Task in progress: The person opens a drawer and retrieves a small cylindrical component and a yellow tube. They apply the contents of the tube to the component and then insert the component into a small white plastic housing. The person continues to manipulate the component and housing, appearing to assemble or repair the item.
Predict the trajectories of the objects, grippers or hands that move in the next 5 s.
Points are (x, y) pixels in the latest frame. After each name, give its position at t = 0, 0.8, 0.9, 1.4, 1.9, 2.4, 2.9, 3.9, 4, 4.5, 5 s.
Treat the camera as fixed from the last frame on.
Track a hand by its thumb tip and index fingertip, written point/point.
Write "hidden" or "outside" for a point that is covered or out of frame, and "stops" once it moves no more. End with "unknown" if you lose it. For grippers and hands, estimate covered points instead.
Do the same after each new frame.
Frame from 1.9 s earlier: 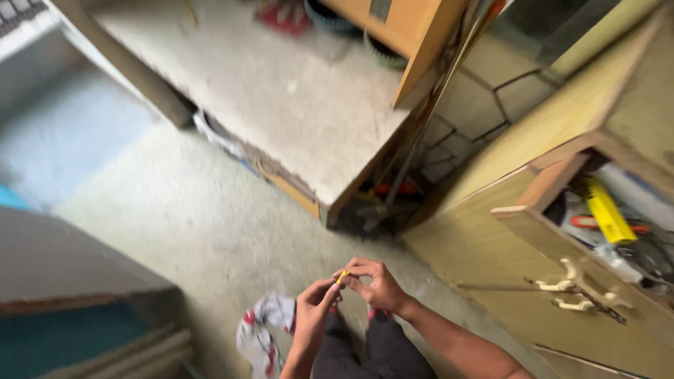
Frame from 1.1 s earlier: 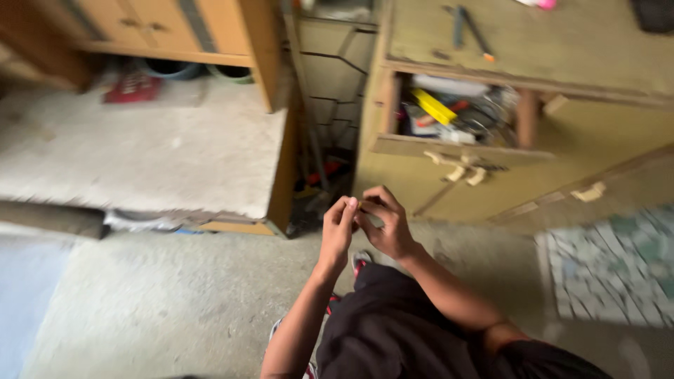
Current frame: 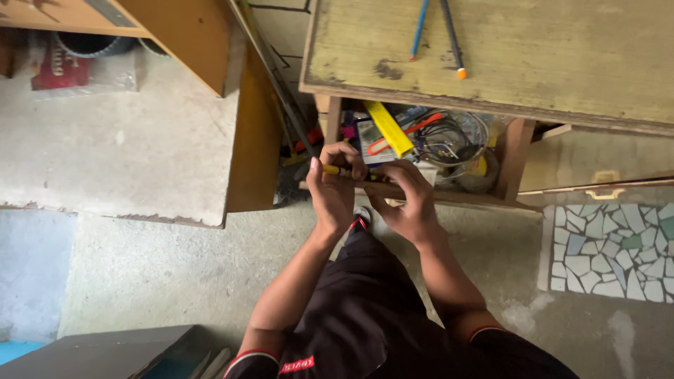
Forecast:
small tube with yellow cap: (353, 174) (375, 169) (372, 169) (374, 175) (379, 172) (385, 174) (388, 165) (375, 174) (374, 173) (373, 171) (365, 159)
left hand: (313, 156)/(351, 155) (340, 154)/(343, 159) (348, 163)/(347, 161) (364, 180)/(361, 169) (369, 179)/(361, 162) (378, 179)/(367, 163) (372, 168)/(358, 142) (378, 180)/(371, 162) (377, 181)/(369, 162) (377, 178)/(367, 163) (365, 166)/(363, 154)
right hand: (366, 190)/(376, 171) (397, 180)/(398, 165) (402, 176)/(402, 163) (404, 179)/(404, 168) (407, 182)/(412, 167) (407, 184)/(411, 169) (412, 182)/(418, 166) (409, 170)/(412, 156) (409, 170)/(415, 157) (408, 173)/(429, 147) (381, 184)/(384, 163)

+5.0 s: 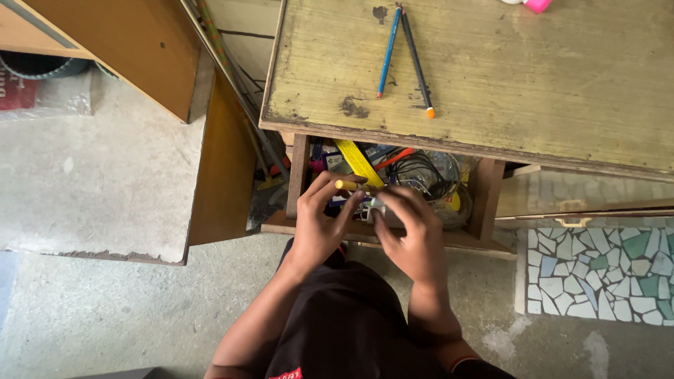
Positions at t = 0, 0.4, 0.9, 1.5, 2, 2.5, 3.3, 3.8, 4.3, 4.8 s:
small tube with yellow cap: (360, 187) (356, 175) (376, 192) (372, 201) (371, 203) (373, 207) (378, 207) (380, 212) (379, 209) (370, 197)
left hand: (359, 194)/(358, 183) (345, 185)/(347, 166) (373, 204)/(372, 182) (373, 208)/(363, 189) (369, 211)/(366, 194) (374, 203)/(367, 195) (377, 216)/(374, 195) (384, 222)/(370, 211) (382, 220)/(382, 199) (377, 208)/(374, 189)
right hand: (375, 212)/(379, 191) (371, 221)/(377, 189) (389, 203)/(398, 177) (392, 202)/(401, 192) (399, 204)/(404, 205) (400, 211)/(402, 219) (395, 212)/(402, 210) (401, 212)/(402, 205) (403, 214)/(410, 195) (398, 217)/(419, 191)

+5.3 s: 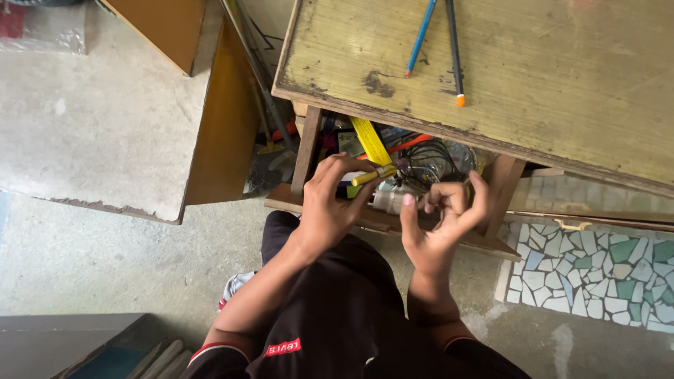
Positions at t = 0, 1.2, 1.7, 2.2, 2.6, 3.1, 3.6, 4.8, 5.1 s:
small tube with yellow cap: (376, 174) (377, 176) (379, 169) (386, 172) (384, 171) (386, 161) (389, 167) (370, 165) (368, 163)
left hand: (374, 184)/(367, 167) (379, 186)/(370, 172) (375, 178)/(354, 177) (380, 185)/(364, 177) (379, 181)/(365, 174) (378, 179)/(366, 172) (378, 181)/(368, 171) (371, 170)/(360, 150) (364, 170)/(362, 153)
right hand: (402, 194)/(441, 171) (390, 189)/(407, 173) (393, 188)/(400, 182) (393, 186)/(412, 163) (384, 190)/(393, 191) (389, 189)/(405, 160) (389, 190)/(471, 163) (390, 191)/(395, 182) (390, 194)/(441, 158)

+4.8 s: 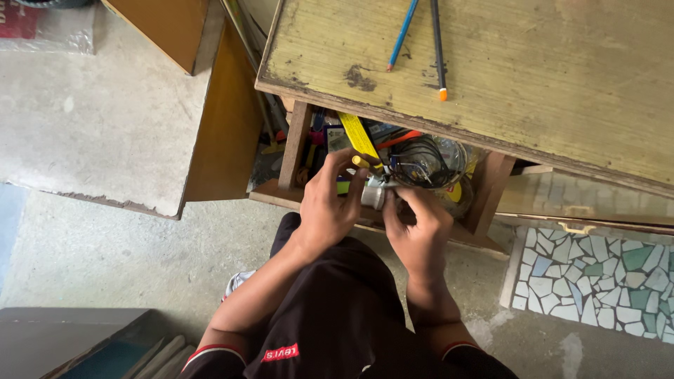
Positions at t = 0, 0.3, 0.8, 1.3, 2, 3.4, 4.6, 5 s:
small tube with yellow cap: (369, 165) (367, 162) (386, 161) (382, 165) (371, 166) (386, 181) (380, 177) (407, 152)
left hand: (370, 170)/(359, 150) (363, 169)/(361, 153) (371, 175)/(365, 159) (368, 177)/(365, 161) (352, 166)/(349, 155) (380, 189)/(373, 175) (375, 174)/(364, 173) (417, 154)/(403, 130)
right hand: (389, 192)/(394, 182) (389, 194)/(441, 158) (393, 192)/(450, 153) (388, 191)/(438, 154) (404, 181)/(413, 169) (417, 186)/(419, 177) (400, 187)/(406, 177) (403, 189)/(417, 177)

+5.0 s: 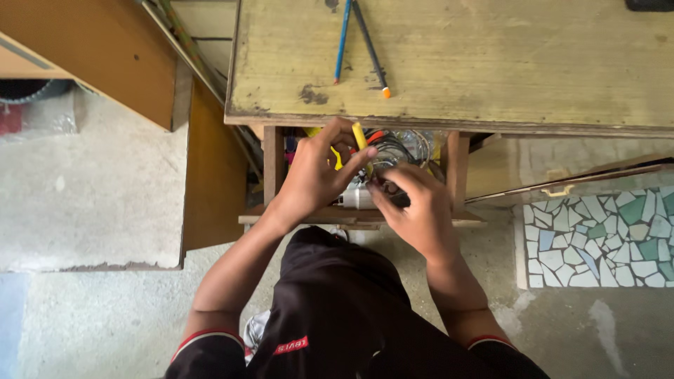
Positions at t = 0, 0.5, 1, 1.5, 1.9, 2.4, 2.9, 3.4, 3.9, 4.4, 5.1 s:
small tube with yellow cap: (365, 153) (391, 127) (393, 133) (395, 132) (400, 133) (408, 146) (408, 150) (405, 154) (405, 158) (403, 151) (407, 155)
left hand: (374, 152)/(356, 134) (384, 120)/(377, 88) (381, 132)/(387, 119) (382, 129)/(386, 102) (391, 143)/(395, 127) (401, 161)/(410, 143) (396, 159)/(402, 148) (393, 159)/(400, 139) (393, 159)/(396, 139) (395, 162)/(397, 145) (397, 165)/(406, 145)
right hand: (371, 187)/(380, 173) (398, 165)/(408, 145) (412, 153)/(419, 144) (408, 161)/(414, 154) (406, 164)/(411, 156) (403, 172)/(407, 173) (404, 176)/(414, 171) (412, 177)/(425, 176) (424, 176)/(438, 173) (412, 176)/(430, 174) (400, 194)/(419, 183)

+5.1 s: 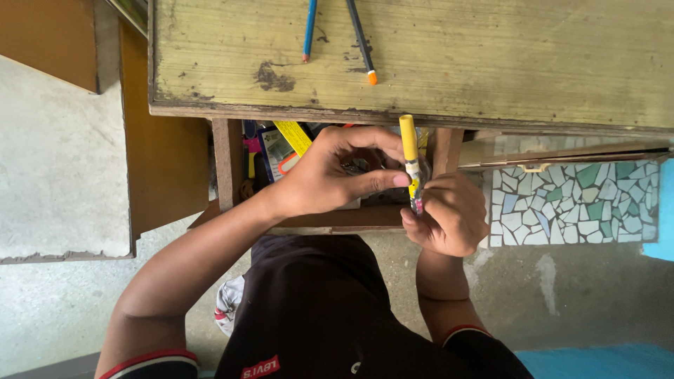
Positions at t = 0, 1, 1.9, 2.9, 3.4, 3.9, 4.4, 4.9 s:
small tube with yellow cap: (412, 166) (409, 166) (423, 162) (412, 157) (424, 176) (413, 175) (394, 149) (409, 140)
left hand: (402, 183)/(413, 158) (410, 190)/(424, 166) (409, 180)/(419, 163) (405, 171)/(400, 126) (407, 187)/(406, 160) (400, 197)/(411, 168) (394, 158)/(392, 140) (396, 157)/(387, 115)
right hand: (401, 210)/(423, 197) (418, 193)/(442, 190) (413, 193)/(433, 183) (434, 198)/(448, 179) (454, 199)/(462, 179) (418, 170)/(431, 155) (399, 161)/(409, 148) (436, 155)/(452, 148)

